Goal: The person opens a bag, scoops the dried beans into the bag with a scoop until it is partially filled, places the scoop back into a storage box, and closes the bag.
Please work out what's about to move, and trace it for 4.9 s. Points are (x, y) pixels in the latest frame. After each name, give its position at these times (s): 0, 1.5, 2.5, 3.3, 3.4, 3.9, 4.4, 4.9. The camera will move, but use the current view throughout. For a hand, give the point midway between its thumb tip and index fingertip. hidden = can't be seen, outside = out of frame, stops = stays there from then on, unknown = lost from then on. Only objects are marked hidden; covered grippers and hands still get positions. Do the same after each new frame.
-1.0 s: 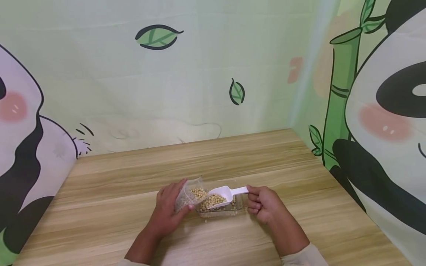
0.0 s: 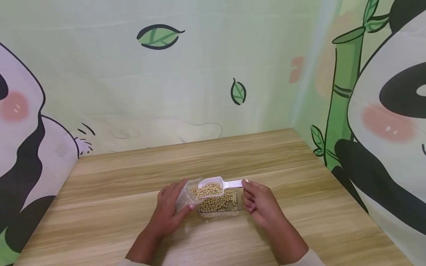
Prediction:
white plastic scoop: (216, 187) (234, 190) (234, 195) (237, 193) stops
clear zip bag: (188, 197) (190, 196) (190, 195) (185, 194) (185, 195) (178, 192) (170, 208) (173, 212)
left hand: (191, 187) (191, 186) (190, 186) (189, 186) (189, 185) (179, 182) (161, 177) (163, 180)
right hand: (243, 183) (236, 186) (246, 173) (190, 194) (189, 194) (180, 190) (173, 194) (177, 199)

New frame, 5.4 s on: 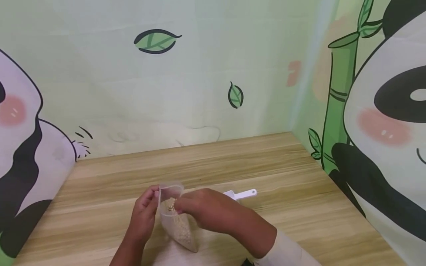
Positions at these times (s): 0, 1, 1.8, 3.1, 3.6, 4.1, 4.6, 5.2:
clear zip bag: (176, 219) (196, 222) stops
left hand: (166, 186) (169, 202) (173, 204) (183, 203) (184, 205) (191, 205) stops
right hand: (182, 208) (214, 198) (210, 200) (204, 201) (203, 204) (198, 204) (196, 204) (201, 205)

